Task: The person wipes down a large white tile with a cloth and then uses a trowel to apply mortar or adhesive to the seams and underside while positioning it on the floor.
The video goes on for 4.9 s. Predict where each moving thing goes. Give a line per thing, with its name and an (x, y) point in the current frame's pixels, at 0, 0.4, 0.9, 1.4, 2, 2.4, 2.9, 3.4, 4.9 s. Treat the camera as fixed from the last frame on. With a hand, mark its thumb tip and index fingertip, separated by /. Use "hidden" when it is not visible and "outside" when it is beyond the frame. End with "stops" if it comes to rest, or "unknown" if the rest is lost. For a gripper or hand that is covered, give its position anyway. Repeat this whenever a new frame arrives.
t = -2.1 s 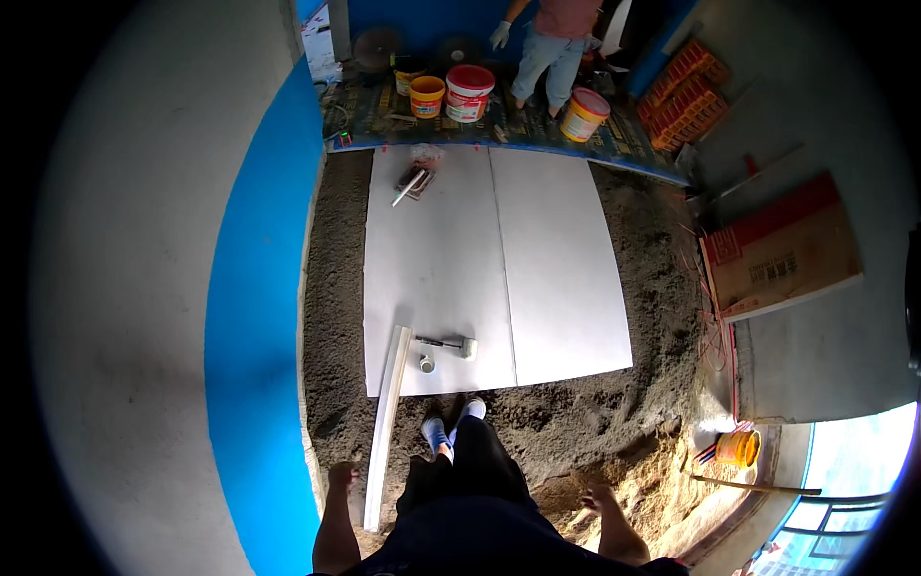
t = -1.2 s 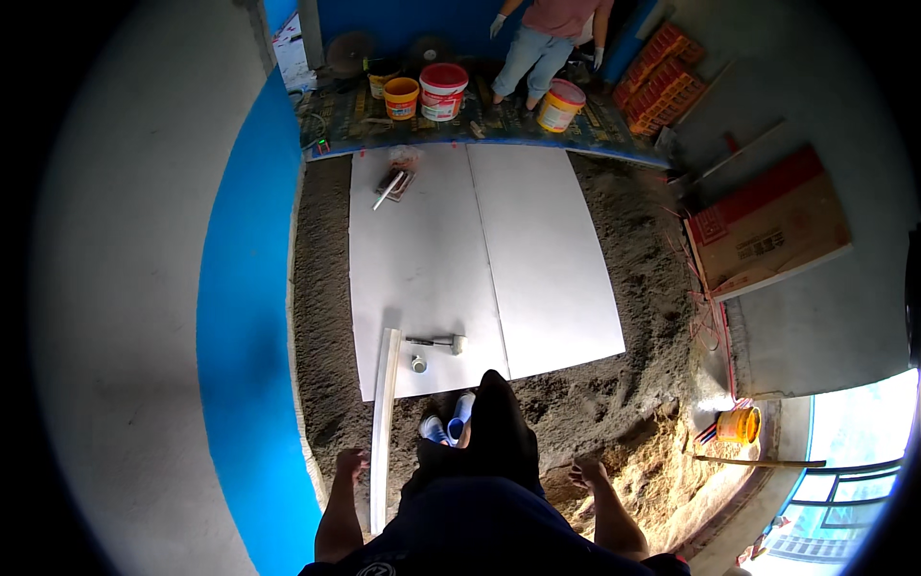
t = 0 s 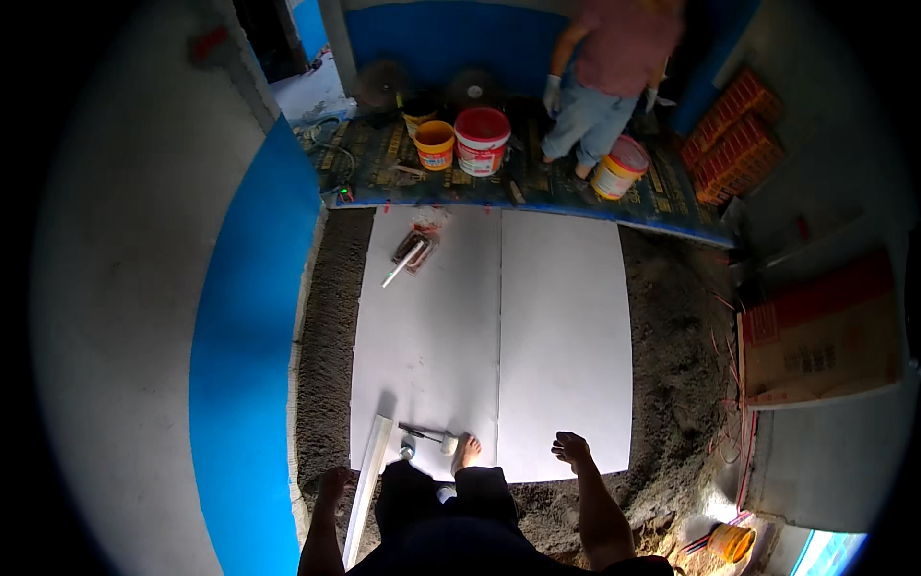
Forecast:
grey-white cloth rag: hidden hidden hidden (536, 136) (536, 136) (536, 136) (526, 137) (562, 134) (576, 246)
left hand: (358, 471)/(361, 475) (391, 474)/(391, 469) (360, 272)/(361, 273) (393, 266)/(392, 266) (452, 216)/(451, 215) (531, 170)/(526, 164) (531, 149)/(524, 138) (562, 128)/(564, 114) (582, 252)/(584, 259)
right hand: (565, 438)/(563, 440) (593, 439)/(593, 441) (590, 449)/(586, 454) (582, 413)/(579, 419) (536, 279)/(548, 291) (547, 251)/(563, 253) (564, 279)/(581, 279) (569, 249)/(584, 250) (550, 262)/(562, 251)

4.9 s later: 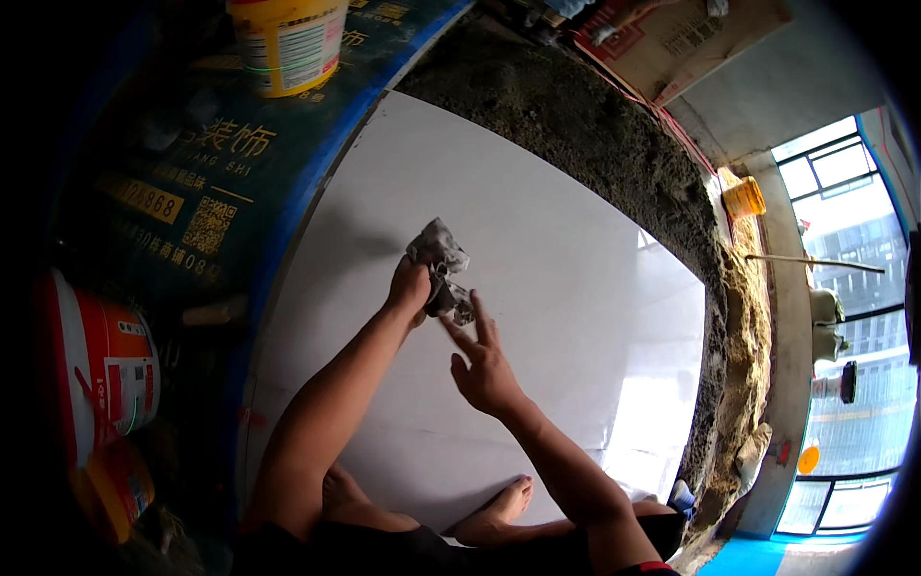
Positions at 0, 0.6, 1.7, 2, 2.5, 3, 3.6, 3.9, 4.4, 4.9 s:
grey-white cloth rag: (439, 264) (431, 302) (454, 293) (499, 293) (488, 298) (473, 266) (402, 366) (605, 200) (439, 220) (381, 194)
left hand: (432, 246)/(443, 244) (425, 301)/(440, 285) (393, 265)/(446, 276) (400, 270)/(457, 291) (395, 275)/(450, 295) (457, 351)/(449, 325) (350, 270)/(342, 248) (357, 264)/(346, 243) (345, 255)/(344, 240) (361, 257)/(347, 236)
right hand: (462, 357)/(444, 314) (430, 361)/(427, 335) (450, 289)/(461, 285) (523, 270)/(504, 274) (489, 285)/(485, 286) (463, 267)/(483, 257) (401, 415)/(391, 386) (597, 202)/(594, 203) (451, 266)/(444, 248) (405, 235)/(389, 220)

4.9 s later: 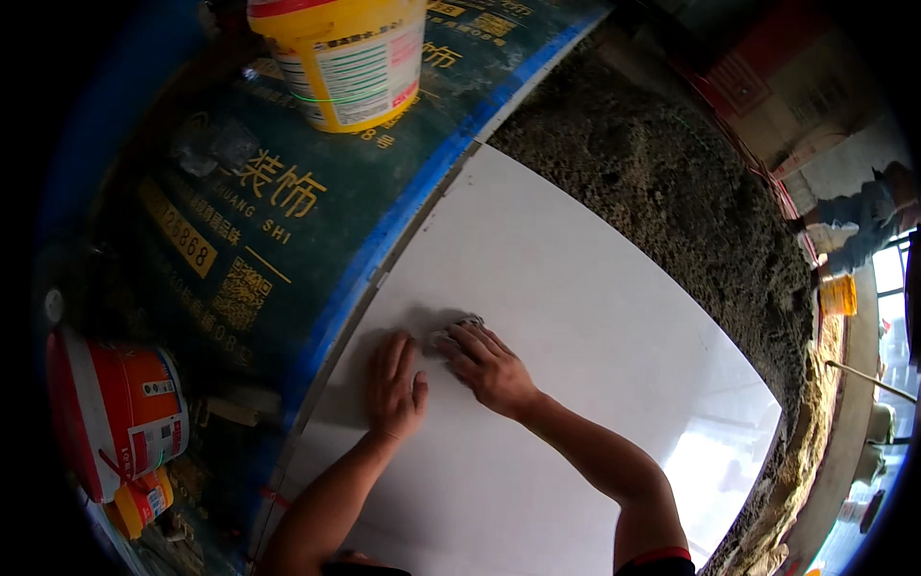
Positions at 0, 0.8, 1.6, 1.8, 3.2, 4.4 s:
grey-white cloth rag: (453, 334) (506, 208) (589, 372) (701, 461) hidden (564, 509)
left hand: (423, 374)/(410, 343) (429, 381)/(415, 350) (426, 367)/(406, 326) (428, 361)/(413, 324) (271, 478)/(270, 486) outside
right hand: (481, 355)/(464, 335) (500, 213)/(492, 192) (576, 405)/(586, 384) (718, 450)/(709, 445) (601, 569)/(608, 562) (556, 513)/(562, 496)

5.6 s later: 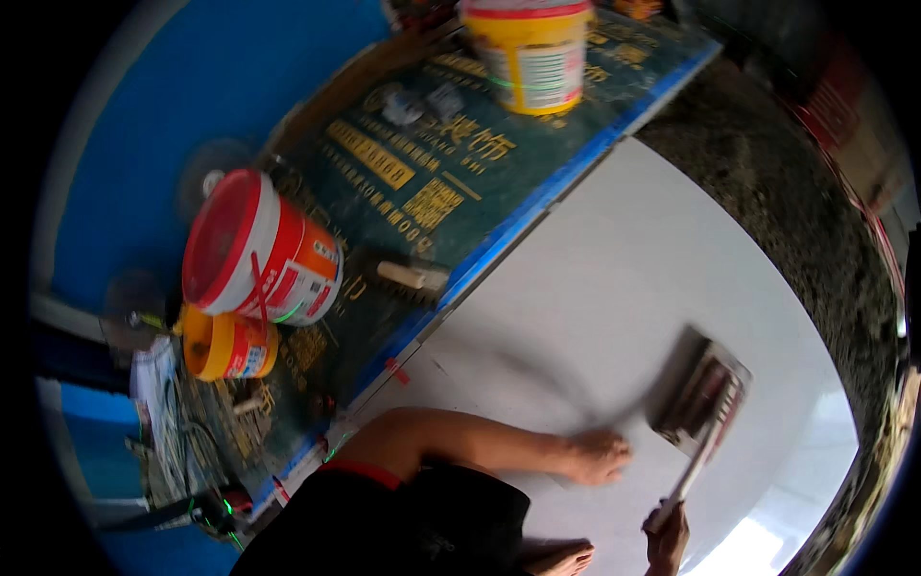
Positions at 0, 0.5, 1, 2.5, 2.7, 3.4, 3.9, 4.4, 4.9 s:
red rubber tile-beating trowel with white handle: (702, 399) (733, 450) hidden (696, 288) (690, 232) (777, 215) (793, 354) (704, 444) (705, 442)
left hand: (610, 479)/(618, 459) (575, 343)/(559, 305) (550, 393)/(543, 356) (571, 270)/(540, 237) (564, 275)/(535, 241) (552, 271)/(528, 237) (521, 271)/(518, 240) (542, 234)/(521, 211) (578, 293)/(558, 261)
right hand: (689, 504)/(666, 500) (740, 492)/(714, 499) (781, 456)/(759, 469) (721, 318)/(707, 348) (726, 259)/(715, 290) (786, 290)/(749, 316) (774, 425)/(739, 439) (690, 464)/(655, 472) (700, 440)/(665, 457)

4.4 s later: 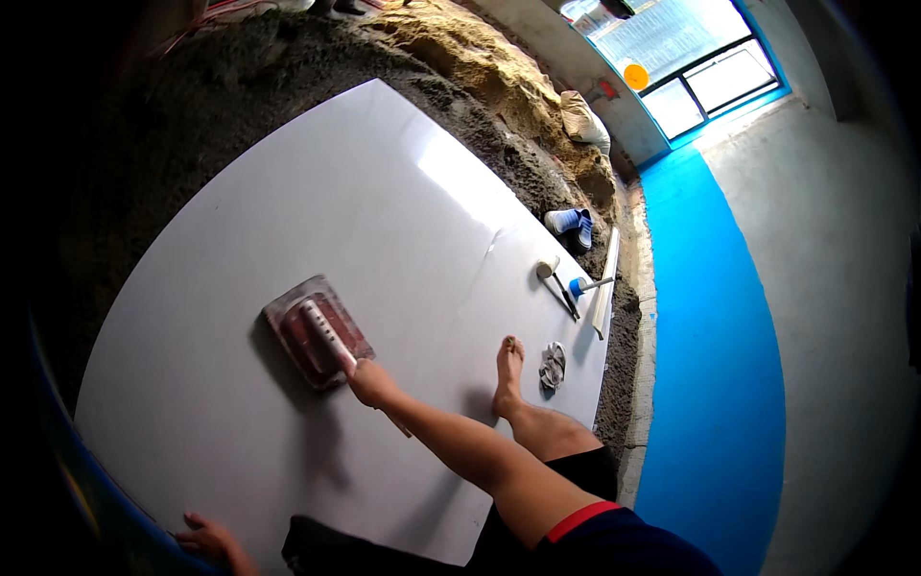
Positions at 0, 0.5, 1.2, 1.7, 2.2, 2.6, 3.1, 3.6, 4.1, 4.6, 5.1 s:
red rubber tile-beating trowel with white handle: (318, 333) (316, 329) (339, 201) (432, 34) (261, 147) (294, 213) (387, 188) (406, 152) (453, 126) (452, 214) (448, 202)
left hand: (181, 515)/(173, 536) (213, 475)/(196, 498) (308, 386)/(265, 409) (328, 366)/(266, 350) (332, 360)/(269, 341) (333, 350)/(272, 326) (338, 357)/(272, 335) (346, 358)/(283, 325) (343, 359)/(280, 322) (370, 346)/(311, 302) (382, 345)/(322, 300)
right hand: (338, 352)/(351, 378) (314, 344)/(335, 371) (371, 202)/(374, 210) (454, 88)/(448, 113) (320, 157)/(325, 179) (314, 216)/(329, 232) (412, 193)/(420, 212) (422, 153)/(422, 172) (476, 149)/(472, 176) (469, 221)/(471, 247) (461, 213)/(457, 231)

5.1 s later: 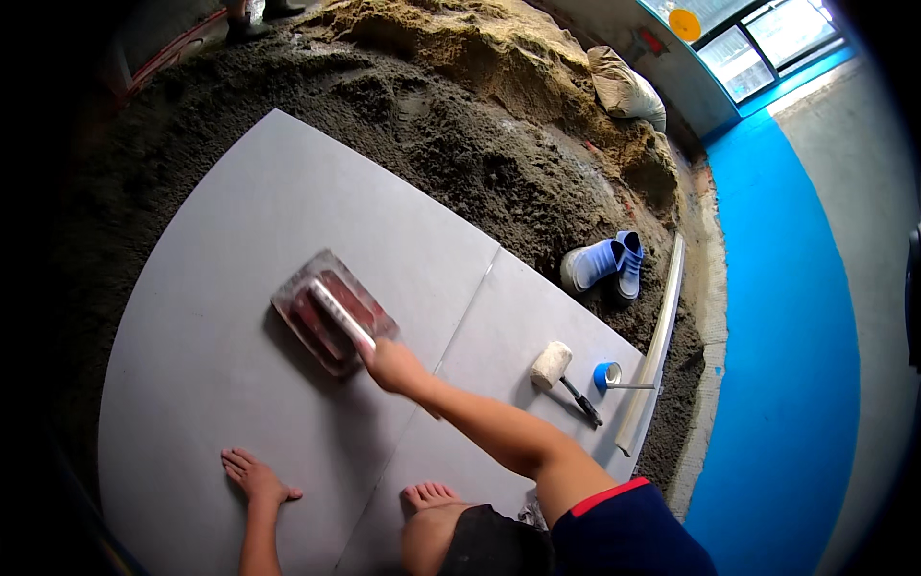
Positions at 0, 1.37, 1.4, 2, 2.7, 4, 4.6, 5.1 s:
red rubber tile-beating trowel with white handle: (334, 314) (228, 488) (223, 494) (145, 521) (239, 569) hidden hidden hidden
left hand: (295, 494)/(225, 451) outside outside outside outside outside stops
right hand: (349, 337)/(362, 351) (237, 471)/(260, 467) (233, 475)/(256, 470) (198, 536)/(218, 527) (243, 559)/(255, 545) unknown

